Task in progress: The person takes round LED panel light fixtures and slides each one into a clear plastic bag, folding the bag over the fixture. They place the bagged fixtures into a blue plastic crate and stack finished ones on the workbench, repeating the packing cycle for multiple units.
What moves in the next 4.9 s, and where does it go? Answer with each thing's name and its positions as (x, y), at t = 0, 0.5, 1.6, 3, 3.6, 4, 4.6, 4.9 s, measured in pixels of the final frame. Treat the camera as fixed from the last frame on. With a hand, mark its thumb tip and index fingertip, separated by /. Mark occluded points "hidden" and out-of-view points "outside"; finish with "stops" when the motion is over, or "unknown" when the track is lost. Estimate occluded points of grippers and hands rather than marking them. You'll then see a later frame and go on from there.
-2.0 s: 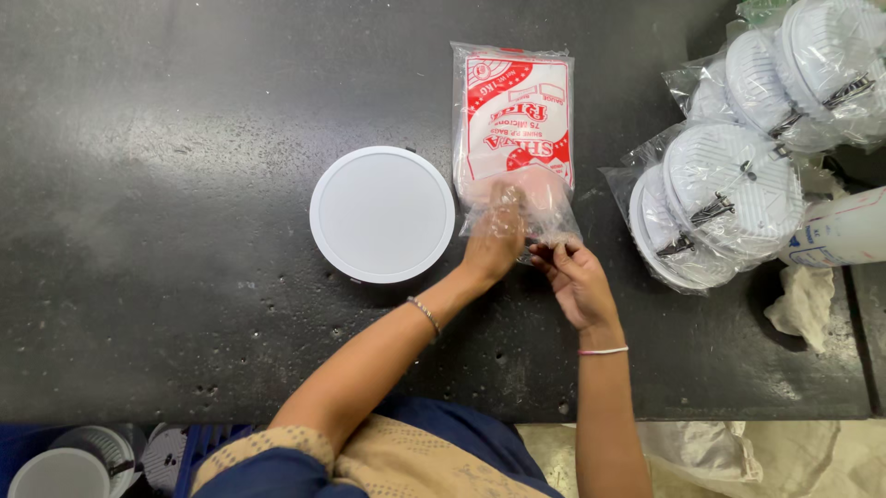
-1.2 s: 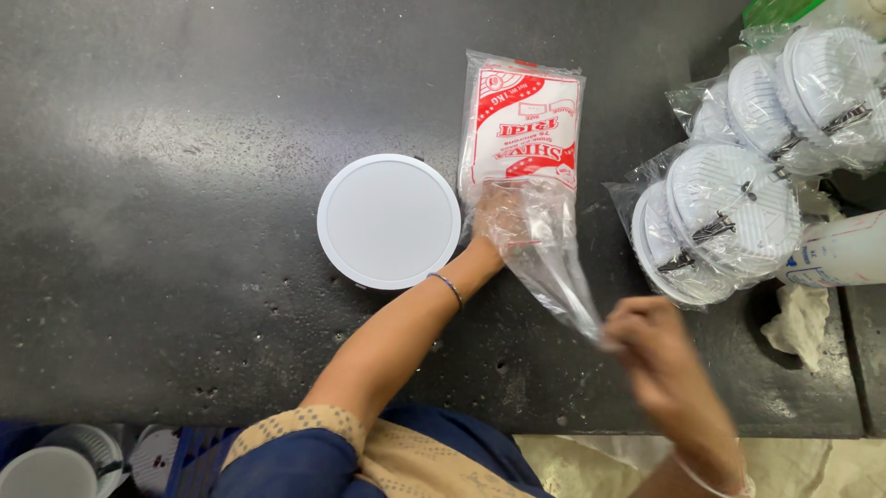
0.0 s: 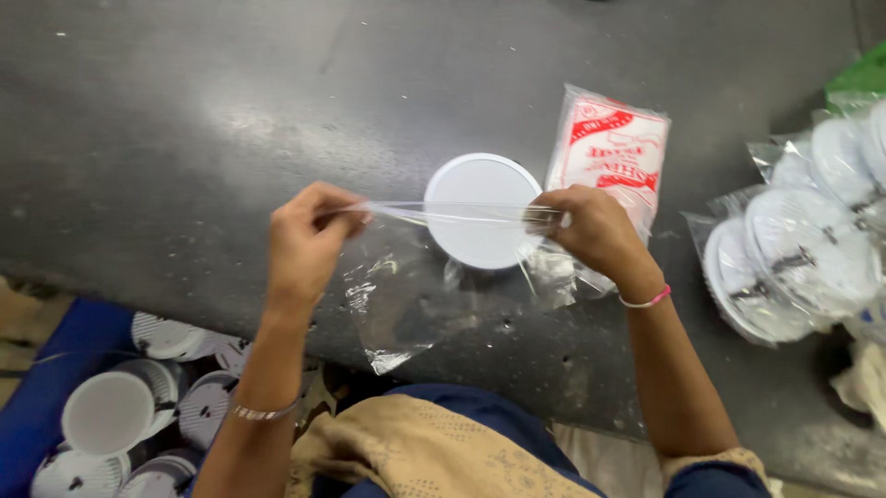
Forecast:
round white LED panel light: (485, 210) (485, 210) (485, 210) (485, 208) (529, 239) (439, 266) (361, 245) (323, 231)
clear plastic bag: (436, 270) (338, 249) (290, 209) (303, 203) (308, 208) (316, 230) (304, 224) (300, 224)
left hand: (361, 207)/(361, 204) (321, 192)/(301, 177) (227, 159)/(199, 158) (320, 257)/(337, 225) (363, 262)/(384, 215) (390, 284)/(406, 227) (378, 282)/(394, 228) (365, 294)/(392, 235)
right hand: (532, 229)/(530, 210) (362, 191)/(366, 178) (336, 147)/(339, 139) (447, 266)/(463, 221) (596, 200)/(579, 191) (497, 264)/(482, 255) (427, 250)/(416, 240) (395, 226)/(384, 226)

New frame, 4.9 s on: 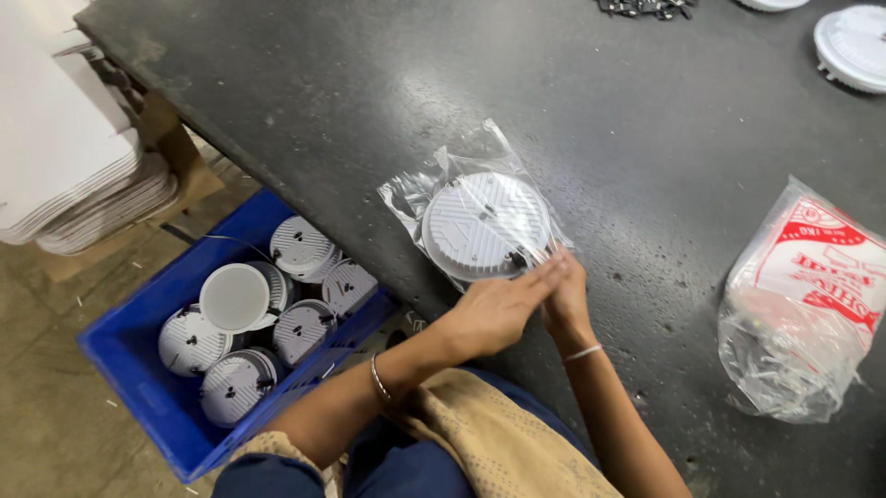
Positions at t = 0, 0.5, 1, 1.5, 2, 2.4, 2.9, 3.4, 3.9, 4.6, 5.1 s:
round white LED panel light: (485, 227) (472, 203) (506, 232) (522, 309) (527, 319) (536, 326) (521, 327) (528, 323) (525, 320) outside outside
clear plastic bag: (473, 214) (467, 205) (509, 211) (526, 296) (531, 306) (541, 312) (525, 316) (531, 315) (527, 315) outside outside
left hand: (515, 305)/(566, 262) (469, 275)/(496, 253) (455, 173)/(463, 189) (497, 231)/(511, 241) (523, 261)/(521, 247) (552, 345)/(540, 266) (546, 290)/(603, 227) (515, 293)/(531, 287) (526, 272)/(528, 266) (564, 273)/(587, 260) (611, 327)/(633, 322)
right hand: (550, 249)/(537, 244) (526, 228)/(520, 218) (666, 220)/(651, 210) (566, 279)/(549, 261) (557, 264)/(539, 265) (563, 266)/(545, 266) (555, 272)/(538, 268) (552, 268)/(540, 274) (549, 269)/(542, 275) outside outside

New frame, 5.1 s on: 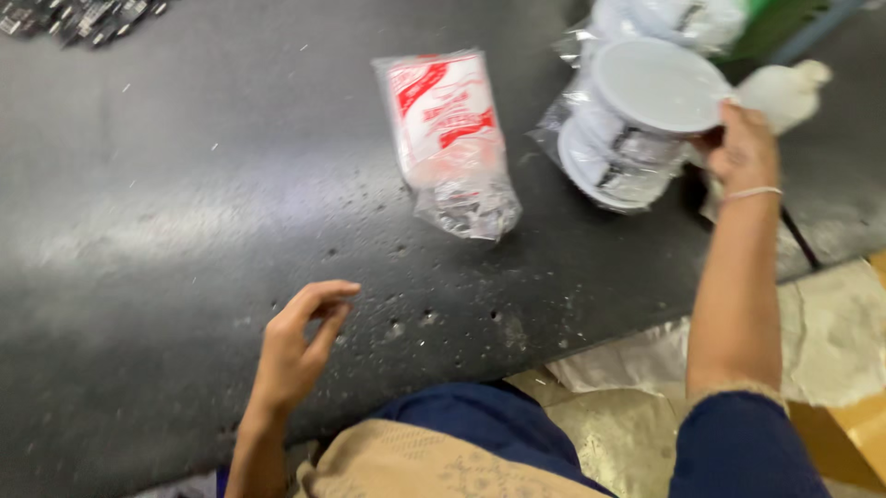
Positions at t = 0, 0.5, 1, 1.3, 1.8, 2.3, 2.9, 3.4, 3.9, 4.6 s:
round white LED panel light: (662, 87) hidden hidden hidden hidden hidden hidden (626, 102) stops
clear plastic bag: (662, 90) hidden hidden hidden hidden hidden hidden (626, 102) stops
round white LED panel light: hidden hidden hidden outside outside outside (48, 205) (226, 352) (226, 311) (226, 311)
round white LED panel light: hidden hidden hidden hidden outside outside outside (215, 285) (151, 297) (119, 211)
round white LED panel light: hidden hidden hidden hidden outside outside (41, 186) (237, 323) (354, 265) (282, 163)
left hand: (343, 308)/(352, 287) (359, 356)/(361, 338) (253, 442)/(243, 426) outside (11, 402)/outside (130, 387)/(111, 381) outside (153, 314)/(135, 320) (59, 351)/(66, 357) (88, 245)/(80, 254)
right hand: (724, 88)/(717, 94) (428, 217)/(418, 209) (275, 396)/(255, 399) (131, 403)/(114, 400) outside outside (106, 183)/(113, 154) (311, 276)/(312, 263) (407, 237)/(400, 232) (336, 209)/(307, 195)

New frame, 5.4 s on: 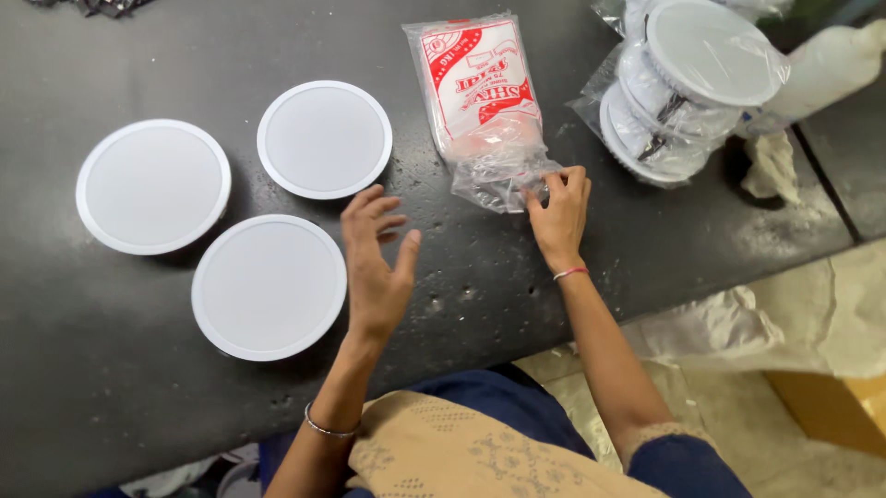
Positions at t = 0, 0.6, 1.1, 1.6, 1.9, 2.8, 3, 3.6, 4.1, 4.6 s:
round white LED panel light: (269, 286) (269, 286) (269, 286) (269, 286) (269, 286) (269, 286) (269, 286) (269, 286) (277, 282) (426, 249)
clear plastic bag: (509, 180) (505, 222) (425, 244) (279, 244) (264, 334) (42, 451) outside (147, 433) (138, 428) (233, 367)
left hand: (415, 235)/(393, 198) (464, 252)/(450, 233) (394, 284)/(372, 273) (264, 358)/(198, 358) (207, 365)/(189, 345) outside outside (117, 455)/(79, 415) (172, 404)/(157, 353) (302, 343)/(285, 285)
right hand: (524, 191)/(540, 179) (569, 244)/(556, 220) (500, 247)/(481, 225) (422, 213)/(416, 205) (314, 245)/(301, 245) (131, 409)/(129, 415) (160, 431)/(149, 435) (335, 324)/(294, 297) (346, 240)/(309, 253) (473, 191)/(463, 204)

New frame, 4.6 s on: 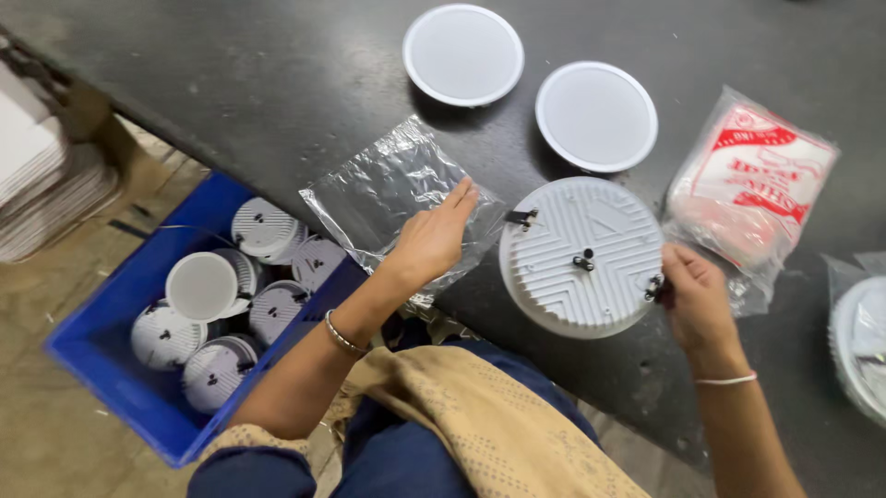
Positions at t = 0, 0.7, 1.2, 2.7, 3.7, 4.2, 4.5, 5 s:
round white LED panel light: (583, 257) (517, 284) (509, 266) (493, 221) (497, 204) (494, 200) (484, 188) (500, 276)
clear plastic bag: (395, 205) (442, 204) (440, 191) (470, 193) (492, 196) (482, 206) (478, 197) (507, 252)
left hand: (445, 234)/(473, 186) (502, 291)/(528, 242) (479, 281)/(475, 220) (589, 229)/(580, 234) (486, 287)/(491, 295) (431, 294)/(436, 225) (472, 240)/(483, 246) (460, 175)/(470, 196)
right hand: (668, 248)/(648, 252) (583, 292)/(567, 286) (578, 278)/(562, 273) (545, 266)/(541, 258) (543, 238)/(539, 222) (541, 238)/(552, 220) (535, 225)/(547, 209) (643, 208)/(624, 201)

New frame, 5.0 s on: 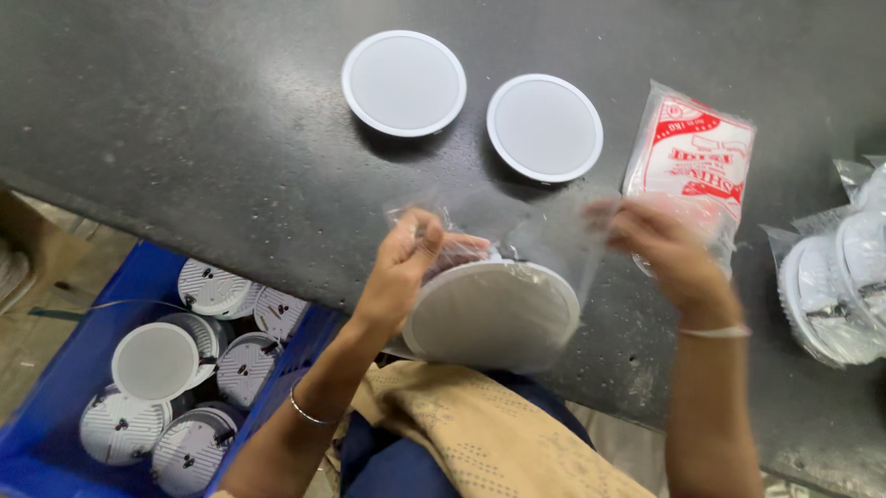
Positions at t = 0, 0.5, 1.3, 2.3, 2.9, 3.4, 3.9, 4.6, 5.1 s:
round white LED panel light: (491, 313) (487, 308) (484, 316) (493, 316) (606, 339) outside outside stops
clear plastic bag: (491, 284) (484, 291) (484, 299) (495, 308) (610, 332) outside outside stops
left hand: (434, 219)/(446, 237) (440, 231)/(445, 241) (490, 257)/(482, 237) (456, 274)/(496, 262) (603, 342)/(670, 305) (623, 308)/(656, 246) (621, 289)/(656, 279) (633, 221)/(673, 188) (650, 227)/(674, 186)
right hand: (612, 219)/(590, 211) (526, 269)/(506, 248) (496, 244)/(483, 238) (504, 256)/(508, 258) (638, 343)/(659, 336) outside (860, 292)/(864, 287) (667, 221)/(659, 211) (694, 217)/(689, 210)

